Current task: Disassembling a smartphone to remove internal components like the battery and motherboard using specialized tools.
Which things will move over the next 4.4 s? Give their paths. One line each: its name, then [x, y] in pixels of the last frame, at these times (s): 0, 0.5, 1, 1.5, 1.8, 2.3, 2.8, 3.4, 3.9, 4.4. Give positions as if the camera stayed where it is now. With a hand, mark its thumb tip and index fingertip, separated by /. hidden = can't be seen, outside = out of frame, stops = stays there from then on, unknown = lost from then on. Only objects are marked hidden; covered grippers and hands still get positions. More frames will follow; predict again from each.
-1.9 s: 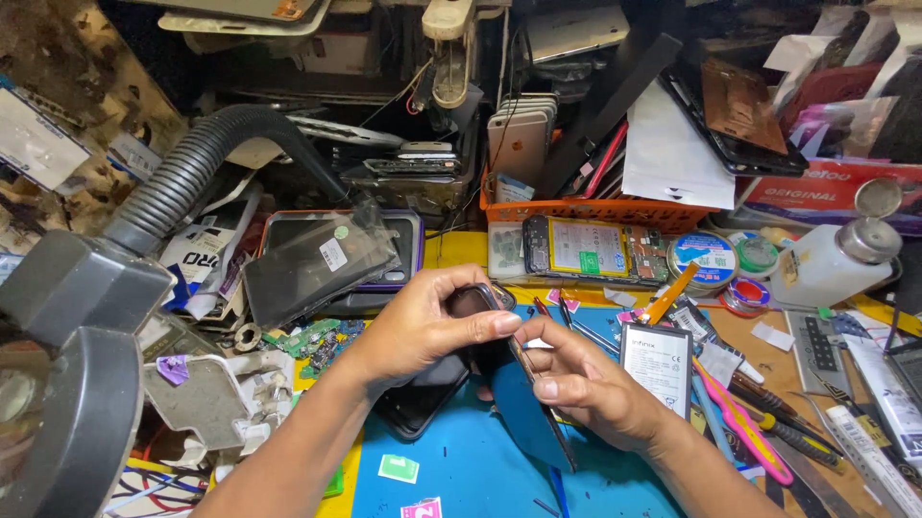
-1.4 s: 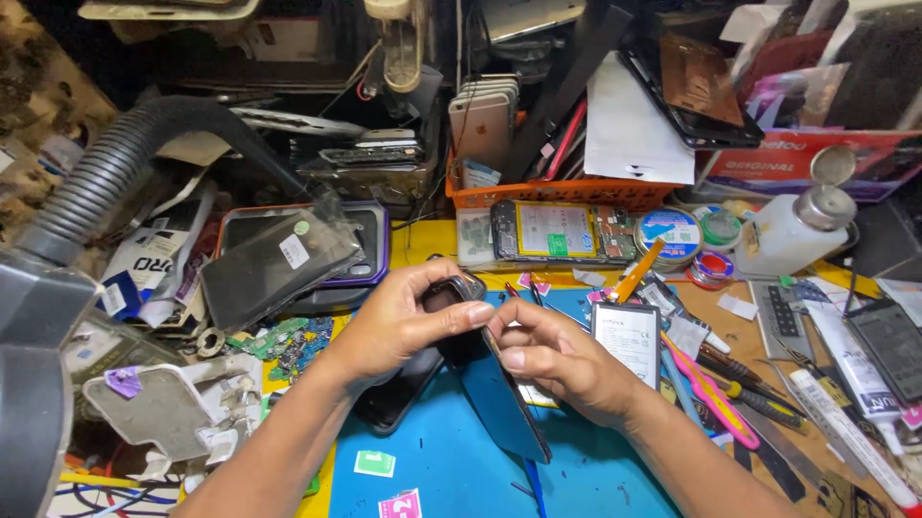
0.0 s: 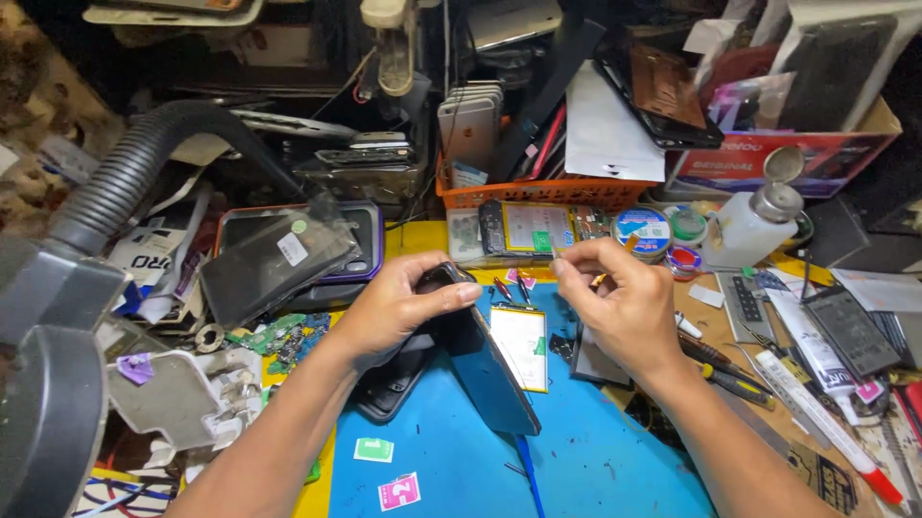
perforated metal tweezers: [594, 283] [616, 282] [591, 316] [593, 324] [591, 328] stops
left hand: [476, 289]/[463, 294] [473, 289]/[477, 283] stops
right hand: [559, 268]/[555, 271] [569, 278]/[567, 229] [521, 318]/[521, 305] [522, 334]/[527, 327] [518, 336]/[522, 329] [516, 337]/[521, 330] stops

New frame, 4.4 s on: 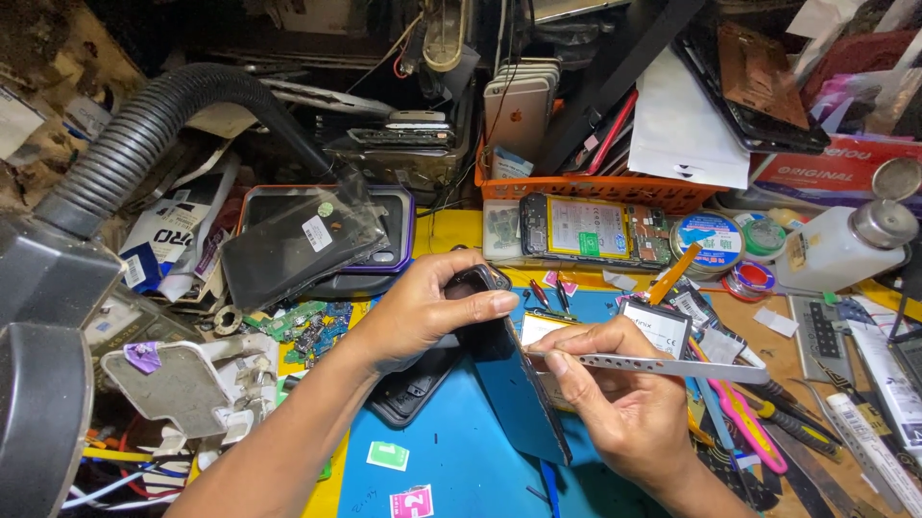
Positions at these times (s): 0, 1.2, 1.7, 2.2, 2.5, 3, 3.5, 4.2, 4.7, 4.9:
opened black smartphone: [514, 368] [516, 368] [516, 369] [516, 369] [515, 369] [518, 377] [518, 350] [503, 331] [527, 352] [527, 352]
perforated metal tweezers: [648, 366] [649, 367] [649, 369] [649, 368] [649, 370] [617, 389] [588, 406] [648, 436] [674, 389] [676, 390]
blue charging cable: [550, 488] [550, 488] [550, 488] [550, 488] [550, 488] [550, 488] [564, 476] [497, 465] [454, 468] [455, 469]
left hand: [512, 302]/[515, 291] [513, 303]/[514, 293] [511, 302]/[512, 295] [511, 303]/[515, 292] [512, 302]/[508, 297] [516, 307]/[490, 308] [498, 293]/[497, 224] [496, 291]/[563, 296] [518, 320]/[594, 352] [518, 319]/[595, 354]
right hand: [557, 360]/[562, 357] [556, 360]/[561, 357] [556, 360]/[561, 360] [555, 359]/[562, 363] [555, 361]/[563, 361] [592, 328]/[556, 310] [516, 400]/[528, 364] [579, 353]/[561, 321] [627, 304]/[631, 288] [623, 304]/[629, 292]

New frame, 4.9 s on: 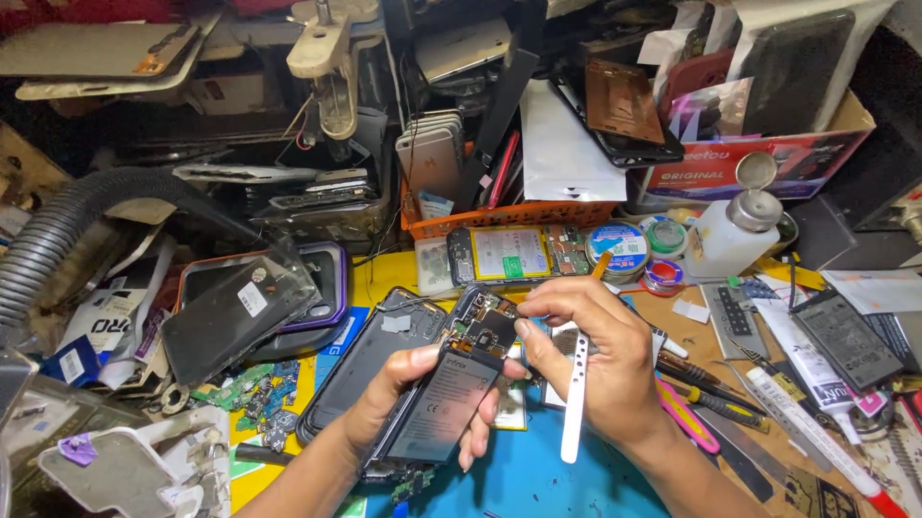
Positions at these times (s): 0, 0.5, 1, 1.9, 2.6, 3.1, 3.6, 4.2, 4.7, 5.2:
opened black smartphone: [449, 381] [448, 381] [452, 389] [438, 379] [436, 376] [426, 370] [431, 372] [435, 377] [435, 380] [453, 360]
perforated metal tweezers: [576, 394] [581, 390] [579, 390] [601, 374] [595, 378] [613, 356] [606, 368] [605, 361] [600, 345] [627, 385]
blue charging cable: [401, 508] [398, 509] [401, 511] [395, 509] [407, 502] [400, 504] [402, 505] [405, 509] [395, 511] [417, 493]
left hand: [440, 352]/[522, 371] [434, 349]/[522, 370] [442, 357]/[521, 374] [416, 341]/[518, 361] [411, 337]/[507, 338] [391, 315]/[500, 320] [397, 317]/[500, 331] [403, 324]/[502, 369] [394, 334]/[495, 370] [465, 390]/[473, 310]
right hand: [522, 324]/[525, 312] [535, 321]/[528, 315] [525, 326]/[530, 323] [527, 321]/[521, 309] [522, 327]/[506, 314] [535, 324]/[540, 309] [528, 335]/[523, 324] [523, 336]/[518, 323] [525, 347]/[528, 332] [557, 325]/[558, 302]

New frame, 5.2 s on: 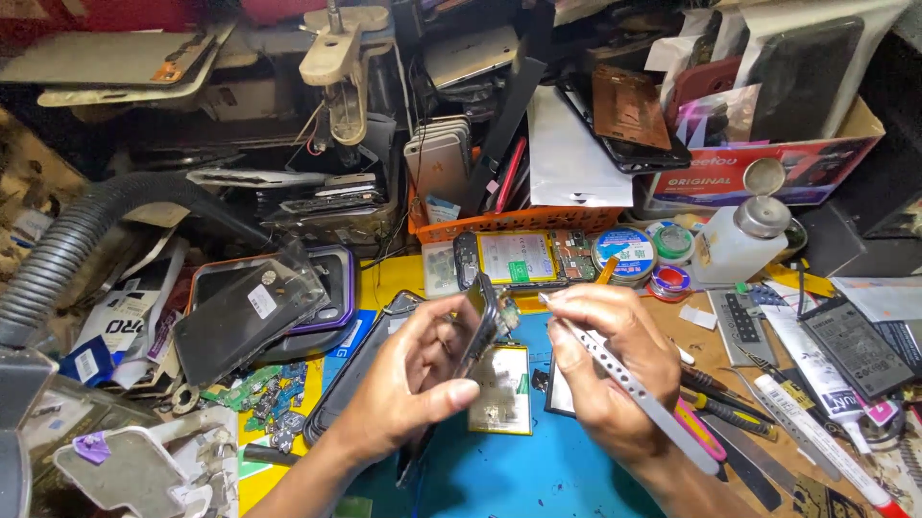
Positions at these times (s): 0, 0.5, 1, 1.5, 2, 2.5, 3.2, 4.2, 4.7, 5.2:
opened black smartphone: [458, 360] [434, 348] [428, 347] [422, 345] [432, 340] [436, 342] stops
perforated metal tweezers: [630, 386] [590, 424] [610, 404] [584, 411] [590, 420] [584, 429] [584, 430] [589, 425] [590, 424] [590, 413]
blue charging cable: [421, 489] [432, 478] [445, 476] stops
left hand: [469, 389]/[478, 311] [482, 413]/[414, 289] [478, 406]/[404, 295] [471, 398]/[393, 291] [479, 393]/[402, 289] [480, 396]/[405, 290] [482, 398]/[409, 291] [485, 398]/[411, 291] [485, 396]/[408, 290] [487, 391]/[408, 289]
right hand: [561, 326]/[561, 304] [528, 369]/[510, 332] [524, 361]/[531, 339] [507, 401]/[523, 379] [500, 390]/[517, 372] [496, 397]/[509, 371] [497, 393]/[510, 368] [504, 389]/[516, 369] [503, 388]/[515, 367] [506, 378]/[515, 359]

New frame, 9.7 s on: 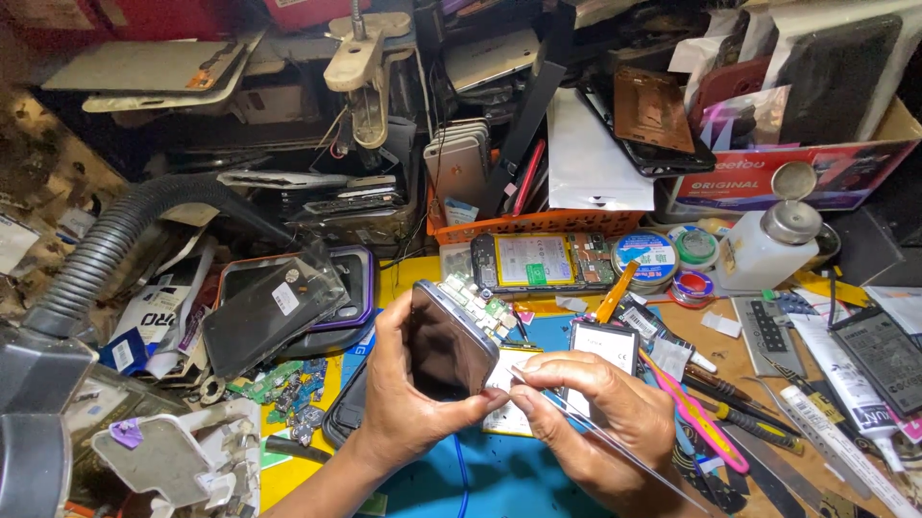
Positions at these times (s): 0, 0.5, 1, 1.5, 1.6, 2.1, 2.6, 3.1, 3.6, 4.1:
opened black smartphone: [452, 344] [455, 344] [455, 344] [456, 344] [446, 339] [380, 327] [389, 342] [375, 337] [388, 347] [392, 350]
perforated metal tweezers: [605, 436] [607, 435] [605, 432] [612, 434] [624, 432] [521, 407] [507, 417] [507, 414] [488, 420] [481, 423]
blue charging cable: [462, 475] [462, 475] [462, 475] [462, 475] [462, 475] [470, 456] [486, 474] [501, 478] [482, 490] [468, 499]
left hand: [497, 400]/[420, 294] [499, 401]/[421, 294] [499, 401]/[422, 296] [500, 400]/[426, 296] [496, 395]/[418, 290] [385, 328]/[358, 258] [410, 369]/[379, 276] [361, 336]/[377, 256] [358, 341]/[408, 261] [355, 338]/[416, 265]
right hand: [518, 401]/[529, 374] [520, 397]/[530, 372] [520, 395]/[530, 372] [523, 394]/[533, 372] [563, 397]/[537, 374] [477, 392]/[452, 401] [462, 404]/[462, 406] [469, 405]/[471, 409] [449, 435]/[454, 401] [444, 444]/[458, 408]

